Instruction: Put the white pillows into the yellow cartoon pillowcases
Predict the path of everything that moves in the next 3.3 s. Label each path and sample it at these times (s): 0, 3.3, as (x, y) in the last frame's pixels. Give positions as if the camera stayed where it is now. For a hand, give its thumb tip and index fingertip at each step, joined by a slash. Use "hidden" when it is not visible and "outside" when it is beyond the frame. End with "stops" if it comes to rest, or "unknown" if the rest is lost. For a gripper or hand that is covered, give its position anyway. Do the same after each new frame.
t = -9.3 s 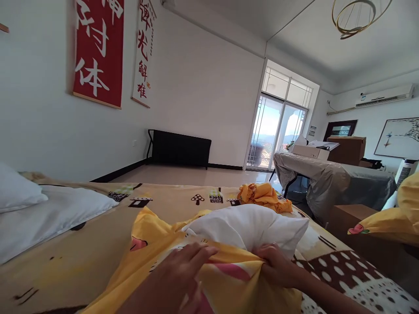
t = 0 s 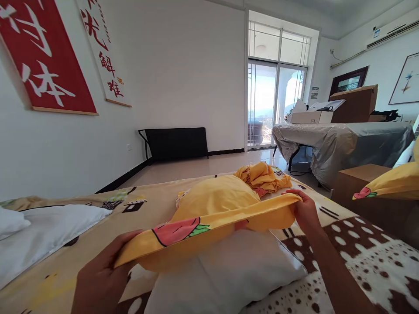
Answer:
yellow cartoon pillowcase: (215, 214) (210, 206)
white pillow: (226, 275) (217, 240)
right hand: (291, 202)/(287, 193) (223, 247)/(217, 255)

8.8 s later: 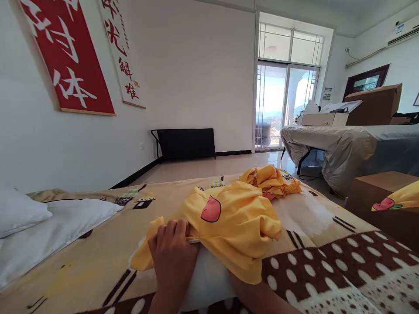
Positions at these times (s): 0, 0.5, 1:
yellow cartoon pillowcase: (223, 225) (218, 222) (229, 194)
white pillow: (211, 277) (245, 269) (227, 236)
left hand: (186, 231)/(189, 236) (202, 241)/(195, 259) (206, 235)/(210, 233)

